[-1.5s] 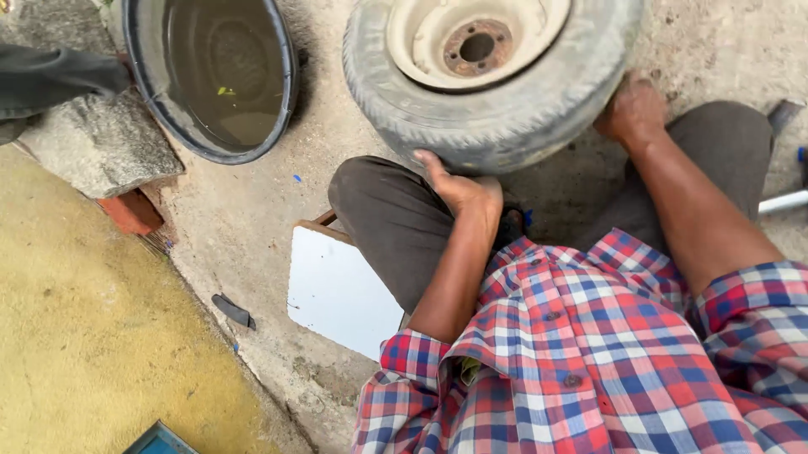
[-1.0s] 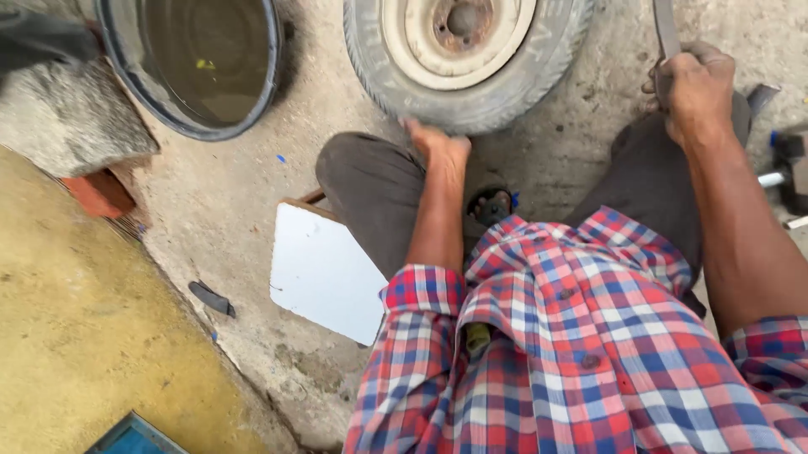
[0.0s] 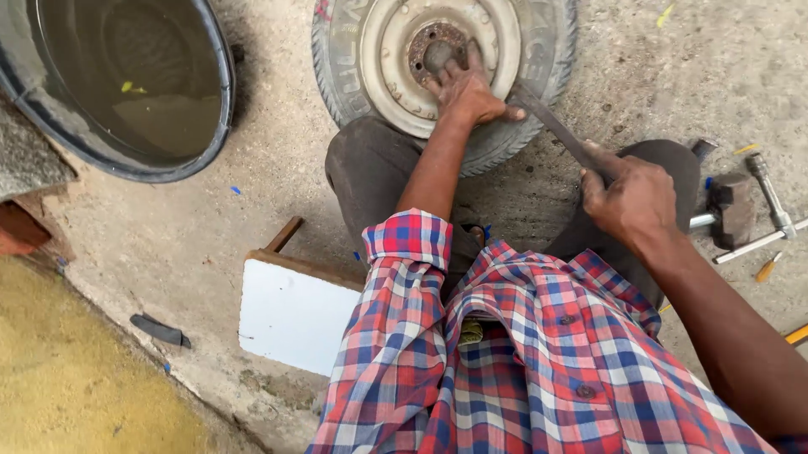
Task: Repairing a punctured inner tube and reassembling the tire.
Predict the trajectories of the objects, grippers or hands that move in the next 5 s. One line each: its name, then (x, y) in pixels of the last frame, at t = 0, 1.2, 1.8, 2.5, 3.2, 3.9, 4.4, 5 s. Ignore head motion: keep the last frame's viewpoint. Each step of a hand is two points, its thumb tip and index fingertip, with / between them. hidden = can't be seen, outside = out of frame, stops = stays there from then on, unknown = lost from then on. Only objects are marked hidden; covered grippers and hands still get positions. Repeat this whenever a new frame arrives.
rusty cream wheel rim: (438, 57) (430, 62) (430, 78) (440, 83) (450, 112) (442, 110) (515, 71) hidden
flat metal tire lever: (562, 132) (565, 92) (560, 72) (566, 141) (562, 134) (540, 54) (644, 44) (735, 118)
left hand: (522, 117)/(467, 42) (525, 107)/(459, 44) (530, 109)/(458, 47) (496, 160)/(468, 75) (537, 155)/(474, 84) (541, 126)/(459, 76) (520, 58)/(550, 44) outside
right hand: (584, 173)/(587, 142) (587, 141)/(588, 105) (590, 109)/(585, 71) (579, 183)/(586, 143) (580, 163)/(581, 128) (573, 72)/(575, 50) (677, 89)/(675, 88) (728, 164)/(728, 168)

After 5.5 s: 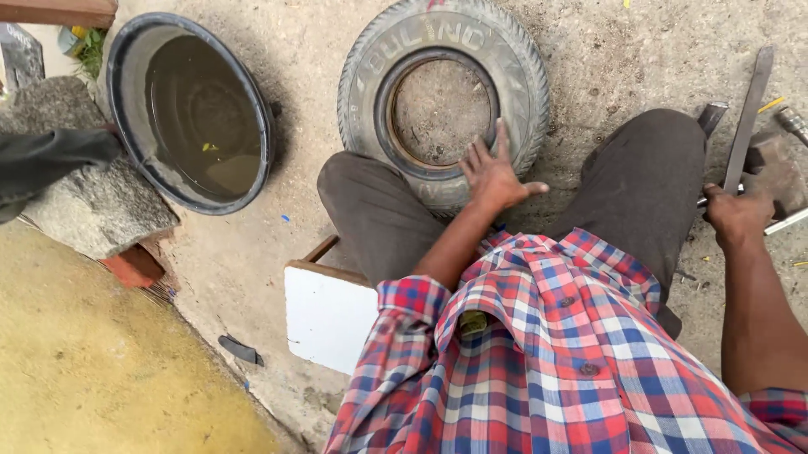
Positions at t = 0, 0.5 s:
left hand: (546, 185)/(492, 117) (433, 60)/(405, 10)
right hand: (746, 179)/(737, 174) (697, 153)/(711, 148)

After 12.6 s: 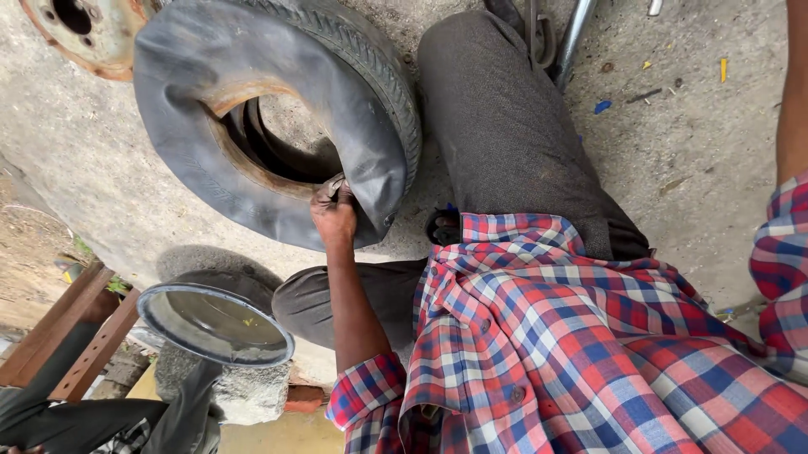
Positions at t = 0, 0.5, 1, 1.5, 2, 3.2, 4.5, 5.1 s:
grey rubber inner tube: (268, 120) (270, 124) (272, 155) (302, 180) stops
small orange-handled valve tool: hidden hidden hidden (320, 176) (336, 167) (308, 165) (318, 154) (312, 164)
left hand: (348, 180)/(342, 175) (351, 177)/(348, 169) (332, 175)/(330, 172) (335, 176)/(324, 170) (339, 169)/(330, 166) (331, 157)/(332, 168) stops

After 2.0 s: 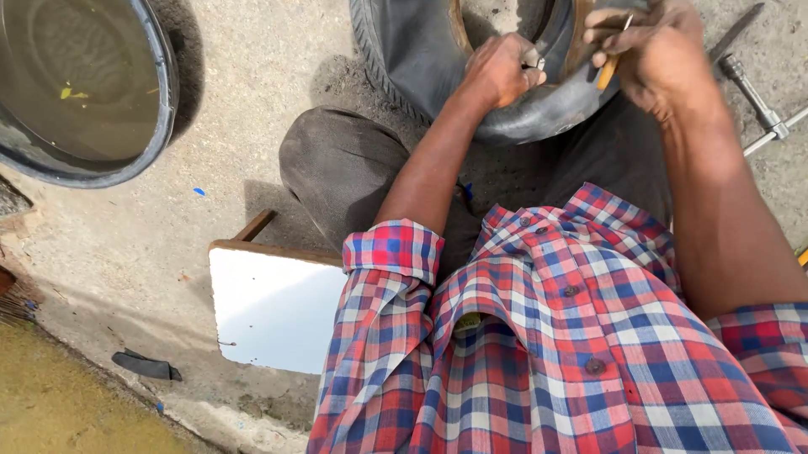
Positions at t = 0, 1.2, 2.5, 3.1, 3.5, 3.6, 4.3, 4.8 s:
grey rubber inner tube: (505, 44) (487, 40) (488, 40) (488, 41) (491, 36) (491, 35) (496, 33) (499, 33)
small orange-handled valve tool: (611, 63) (547, 40) (546, 45) (545, 44) (545, 44) (541, 46) stops
right hand: (604, 38)/(605, 3) (580, 32)/(562, 30) (573, 40)/(566, 18) (552, 39)/(558, 22) (540, 38)/(559, 23) (543, 40)/(554, 21) (534, 40)/(551, 24) (543, 40)/(551, 21)

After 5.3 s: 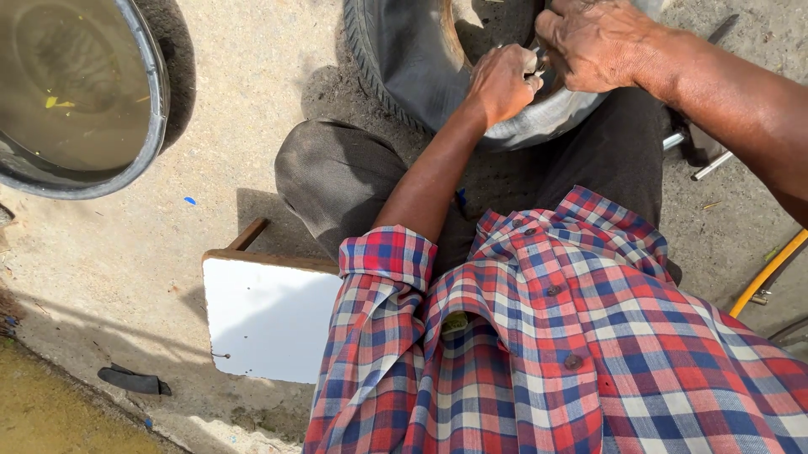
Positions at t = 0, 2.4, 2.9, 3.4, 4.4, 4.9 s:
grey rubber inner tube: (502, 45) outside outside outside (503, 9) (503, 7)
small orange-handled valve tool: (545, 67) (665, 210) (665, 210) (665, 210) hidden hidden
air hose with brass chuck: hidden hidden hidden (763, 101) outside (608, 34)
left hand: (537, 82)/(527, 87) (430, 68)/(425, 69) (461, 72)/(469, 63) (493, 55)/(475, 49) (520, 59)/(494, 52) (521, 59)/(511, 27)

